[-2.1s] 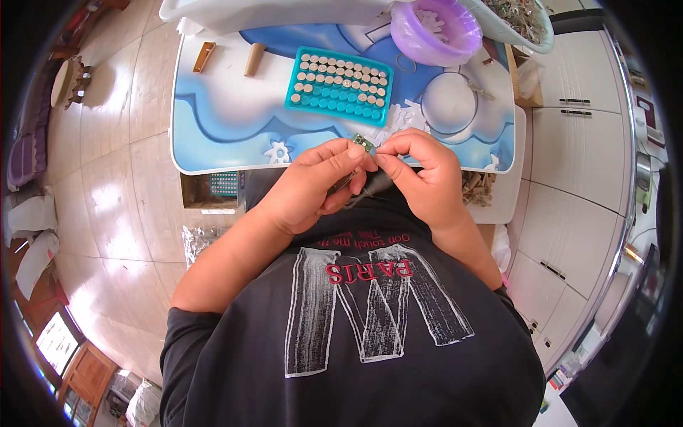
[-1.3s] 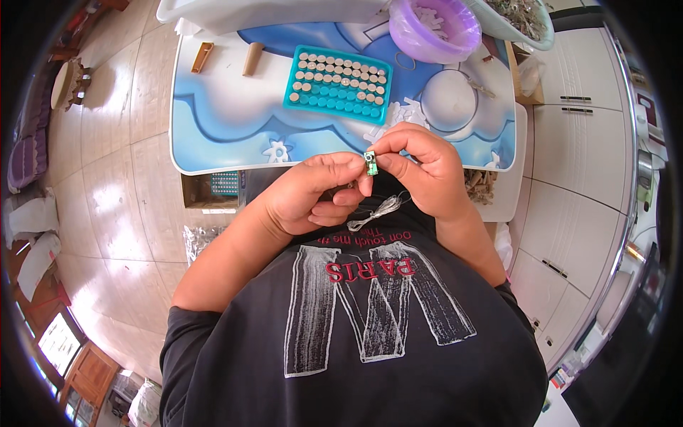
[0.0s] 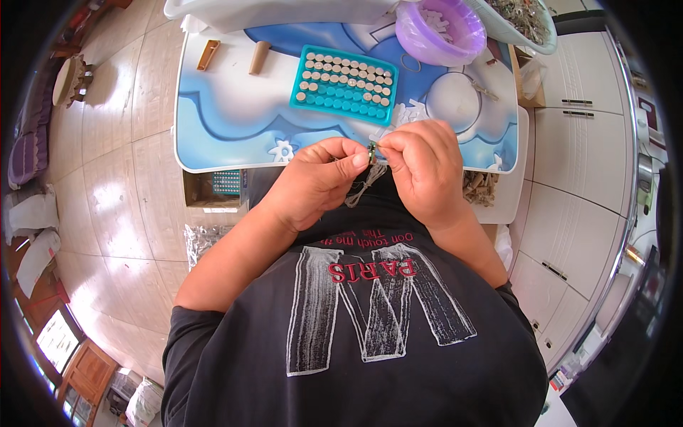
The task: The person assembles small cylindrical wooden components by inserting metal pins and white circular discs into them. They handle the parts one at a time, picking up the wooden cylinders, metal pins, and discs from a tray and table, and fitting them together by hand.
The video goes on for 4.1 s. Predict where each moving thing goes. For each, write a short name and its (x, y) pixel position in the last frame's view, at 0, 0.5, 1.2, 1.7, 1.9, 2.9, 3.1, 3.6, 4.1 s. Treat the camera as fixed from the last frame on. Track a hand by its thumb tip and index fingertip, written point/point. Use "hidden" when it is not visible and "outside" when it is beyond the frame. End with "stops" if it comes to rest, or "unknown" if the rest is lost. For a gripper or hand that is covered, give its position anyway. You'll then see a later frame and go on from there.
green circuit board with bundled silver wire: (371, 154) (380, 166) (346, 169) (347, 149) (348, 148) (348, 148) (341, 172) (335, 167) (337, 167)
brown half-cylinder casing with compartments: hidden (320, 163) (339, 164) (341, 160) (343, 161) (340, 165) (331, 147) stops
left hand: (359, 153)/(364, 157) (302, 115)/(342, 125) (328, 133)/(354, 120) (332, 129)/(351, 110) (330, 129)/(350, 108) (336, 133)/(349, 108) (324, 119)/(333, 92) (318, 115)/(325, 89) (316, 116)/(323, 90)
right hand: (387, 147)/(394, 146) (390, 157)/(400, 155) (357, 163)/(366, 161) (362, 143)/(373, 148) (361, 141)/(372, 149) (350, 163)/(360, 146) (343, 186)/(353, 170) (341, 179)/(345, 162) (343, 177)/(347, 159)

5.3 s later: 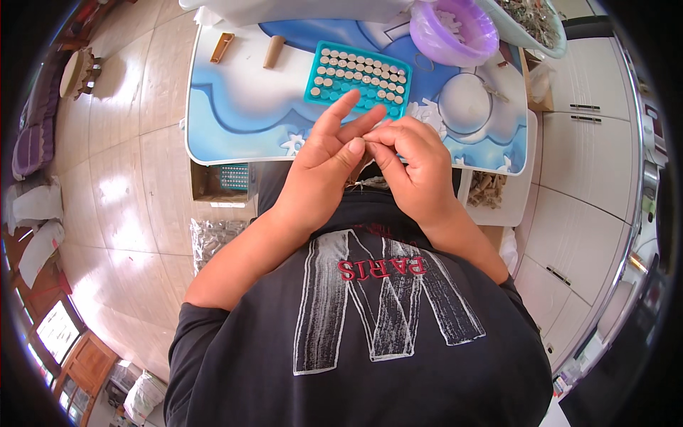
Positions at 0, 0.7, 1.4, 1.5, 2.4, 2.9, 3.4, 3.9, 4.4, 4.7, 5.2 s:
green circuit board with bundled silver wire: (368, 183) (360, 179) (370, 174) (376, 168) (378, 168) (371, 169) (377, 168) (368, 172) (354, 170) (352, 176) (332, 171)
brown half-cylinder casing with compartments: (359, 163) (351, 150) (351, 144) (351, 144) (355, 145) (353, 148) (354, 146) (353, 149) (340, 145) (323, 145) (312, 147)
brown half-cylinder casing cover: (222, 47) (222, 47) (222, 47) (222, 47) (222, 47) (222, 47) (222, 47) (222, 47) (222, 47) (222, 47) (228, 59)
silver-white button cell disc: (398, 99) (398, 99) (399, 99) (399, 102) (356, 135) (356, 134) (355, 134) hidden hidden hidden hidden
silver-white button cell disc: (381, 94) (381, 94) (381, 94) (381, 94) (382, 92) (352, 127) hidden hidden hidden hidden hidden
silver-white button cell disc: (390, 96) (390, 96) (390, 96) (390, 96) (390, 96) (390, 96) (382, 102) (354, 132) hidden hidden hidden
left hand: (359, 134)/(360, 101) (343, 136)/(358, 130) (343, 129)/(356, 121) (343, 128)/(356, 121) (347, 131)/(359, 126) (346, 132)/(359, 129) (348, 132)/(360, 128) (347, 132)/(361, 129) (334, 123)/(348, 121) (317, 127)/(333, 127) (304, 124)/(321, 122)
right hand: (372, 146)/(375, 140) (368, 161)/(368, 153) (405, 106)/(410, 99) (402, 109)/(408, 103) (388, 101)/(390, 92) (364, 138)/(367, 132) (387, 109)/(394, 104) (362, 135)/(370, 130) (358, 134)/(353, 121) (267, 76)/(264, 59) (227, 71)/(234, 55)

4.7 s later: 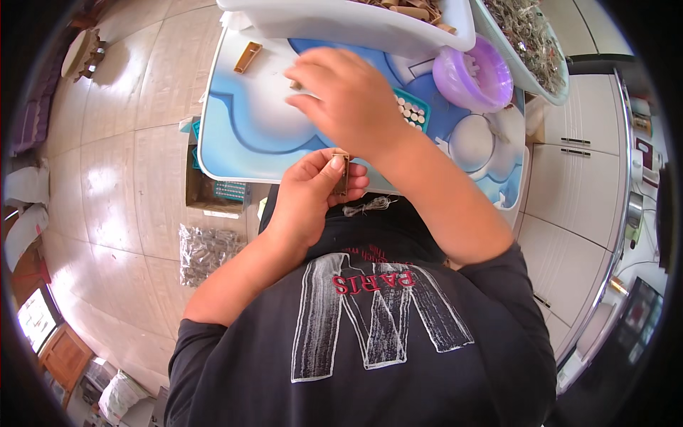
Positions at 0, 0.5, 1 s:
green circuit board with bundled silver wire: (366, 206) (348, 200) (369, 213)
brown half-cylinder casing with compartments: (340, 174) (331, 174) (360, 184)
brown half-cylinder casing cover: (248, 58) (254, 72) (371, 169)
left hand: (338, 155)/(352, 157) (326, 152)/(340, 151) (372, 159)/(382, 153)
right hand: (295, 98)/(296, 80) (250, 83)/(259, 67) (369, 184)/(382, 143)

